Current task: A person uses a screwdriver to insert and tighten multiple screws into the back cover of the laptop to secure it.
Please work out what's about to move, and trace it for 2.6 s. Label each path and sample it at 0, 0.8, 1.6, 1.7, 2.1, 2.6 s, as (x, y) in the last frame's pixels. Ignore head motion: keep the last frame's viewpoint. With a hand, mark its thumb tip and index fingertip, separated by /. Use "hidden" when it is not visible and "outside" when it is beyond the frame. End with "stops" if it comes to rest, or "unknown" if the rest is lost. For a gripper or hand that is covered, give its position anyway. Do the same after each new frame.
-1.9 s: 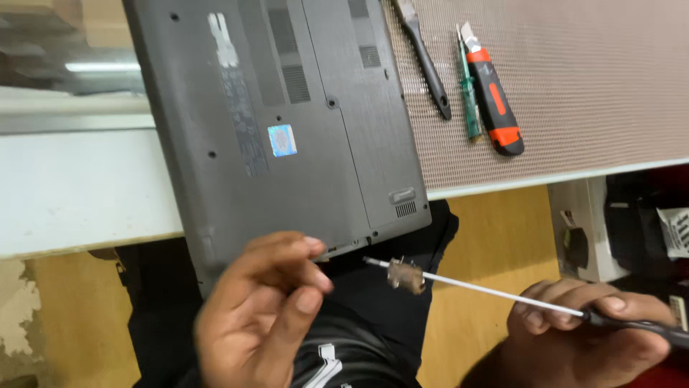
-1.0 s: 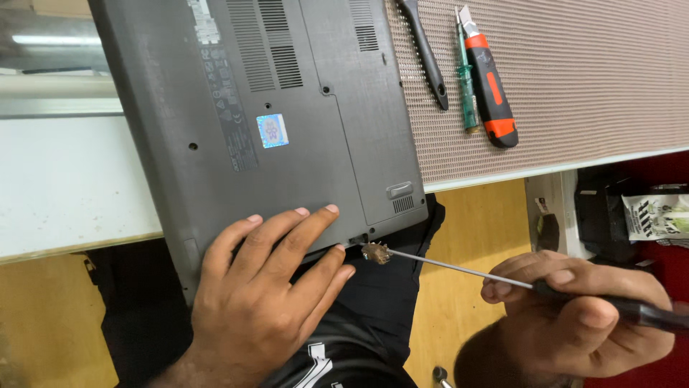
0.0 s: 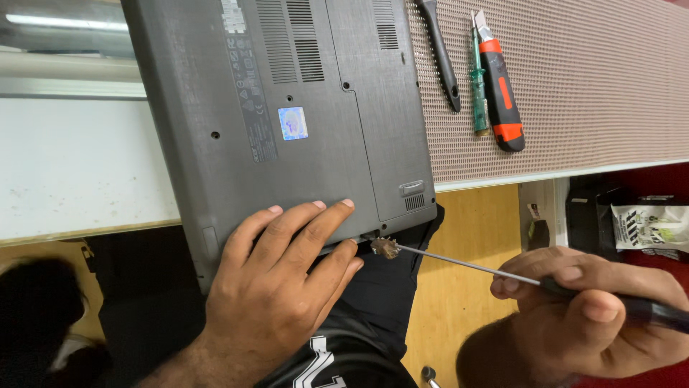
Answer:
long screwdriver with black and blue handle: (530, 281) (509, 269) (515, 245) (511, 249) (508, 280) (509, 277)
left hand: (357, 247)/(345, 248) (423, 291)/(416, 244) (412, 256)/(426, 243) (407, 253)/(422, 244) (425, 278)/(426, 253) (406, 258)/(421, 252)
right hand: (610, 294)/(578, 282) (452, 278)/(521, 280) (633, 217)/(636, 246) (673, 281)/outside outside (561, 286)/(589, 250)

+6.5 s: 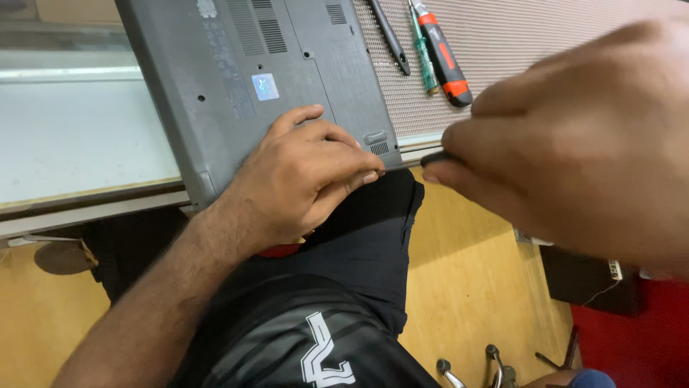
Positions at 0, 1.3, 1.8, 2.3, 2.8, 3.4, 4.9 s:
dark grey Acer laptop: (261, 71) (261, 71) (262, 70) (244, 73) (237, 60) (247, 92) (247, 92)
long screwdriver with black and blue handle: (433, 161) hidden (447, 182) (419, 169) (430, 148) (475, 36) (382, 75)
paintbrush with black handle: (385, 24) (385, 24) (385, 24) (385, 24) (385, 24) (385, 24) (270, 266)
left hand: (368, 177)/(379, 175) (333, 210)/(329, 162) (234, 213)/(248, 180) (204, 201)/(209, 165) (219, 211)/(244, 201) unknown

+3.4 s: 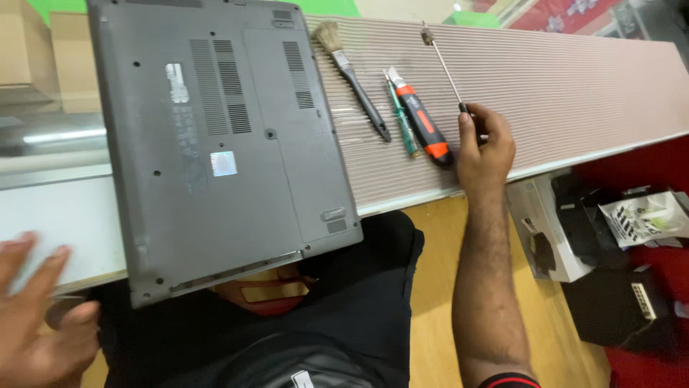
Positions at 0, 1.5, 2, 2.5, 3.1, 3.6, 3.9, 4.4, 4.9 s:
long screwdriver with black and blue handle: (458, 97) (348, 164) stops
paintbrush with black handle: (352, 79) (229, 361) (321, 327) (285, 314) (304, 344) (313, 320) (309, 380) (418, 298) (435, 287)
right hand: (463, 118)/(464, 109) outside/(275, 350) (358, 324)/(352, 327) (303, 321)/(303, 314) (346, 365)/(337, 348) (331, 325)/(330, 328) (322, 363)/(325, 370) (421, 316)/(410, 324) (434, 302)/(416, 304)

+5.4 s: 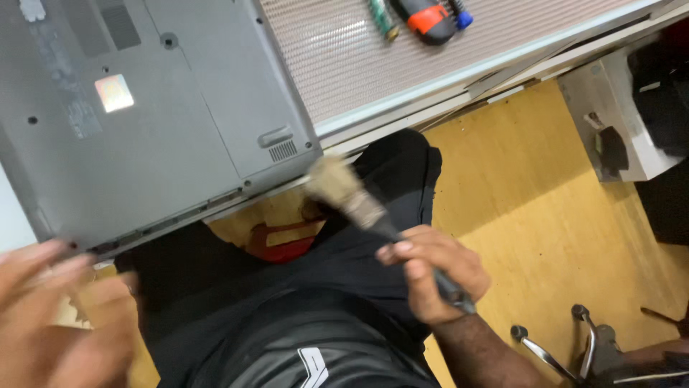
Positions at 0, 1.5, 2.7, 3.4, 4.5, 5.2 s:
dark grey Acer laptop: (118, 81) (56, 157) (198, 166) (77, 189) outside (101, 61)
paintbrush with black handle: (390, 233) (295, 6) (184, 268) (203, 48) (113, 149) (238, 4)
left hand: (192, 250)/(156, 240) outside/(66, 342) (176, 333)/(164, 328) (20, 319)/outside outside (38, 231)/outside
right hand: (408, 264)/(394, 251) (329, 62)/(321, 55) (201, 280)/(214, 273) (198, 91)/(199, 76) (144, 161)/(129, 138) (264, 25)/(253, 29)

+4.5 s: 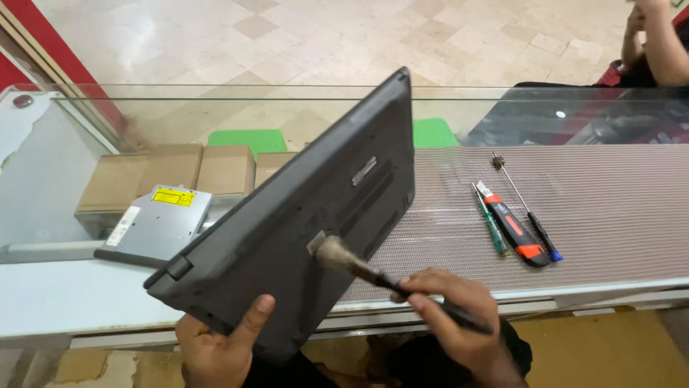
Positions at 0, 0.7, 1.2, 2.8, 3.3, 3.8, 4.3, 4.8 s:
dark grey Acer laptop: (312, 221) (350, 228) (334, 234) hidden hidden (240, 214) (278, 200) (358, 280)
paintbrush with black handle: (396, 286) (467, 243) (475, 243) (556, 214) (500, 231) (520, 245) (528, 260) (569, 271)
left hand: (270, 302)/(245, 313) (288, 308)/(252, 284) (267, 311)/(250, 302) unknown
right hand: (410, 296)/(403, 283) (480, 255)/(468, 252) (493, 273)/(480, 263) (578, 204)/(547, 201) (493, 217)/(481, 227) (545, 238)/(516, 234) (557, 264)/(531, 254) (608, 281)/(579, 264)

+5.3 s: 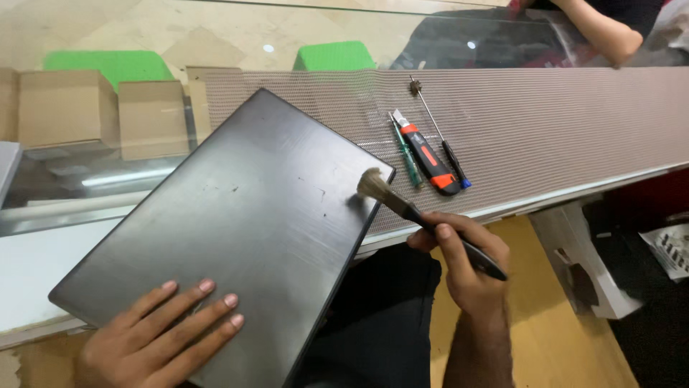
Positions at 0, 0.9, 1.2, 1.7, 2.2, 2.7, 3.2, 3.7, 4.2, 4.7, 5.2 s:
dark grey Acer laptop: (231, 242) (245, 245) (250, 244) (255, 243) (231, 258) (249, 254) (263, 238) (258, 244) (241, 251) (127, 62) (230, 185)
paintbrush with black handle: (425, 221) (349, 178) (166, 316) (109, 361) (255, 174) (333, 222) (373, 230) (419, 266) (469, 305) (497, 292) (436, 209)
left hand: outside/(239, 321) (188, 365)/(196, 341) (216, 363)/(207, 358) (213, 360)/(204, 355) outside/(125, 355) (124, 303)/(58, 272) (169, 263)/(119, 237) (205, 366)/(186, 252) (197, 335)/(223, 305) (12, 92)/outside (92, 220)/(99, 192)
right hand: (441, 226)/(424, 216) (351, 170)/(340, 176) (160, 334)/(167, 326) (81, 386)/(98, 370) (252, 187)/(275, 188) (321, 239)/(337, 238) (368, 244)/(364, 223) outside (493, 311)/(468, 294) (528, 303)/(500, 282) (456, 215)/(434, 198)

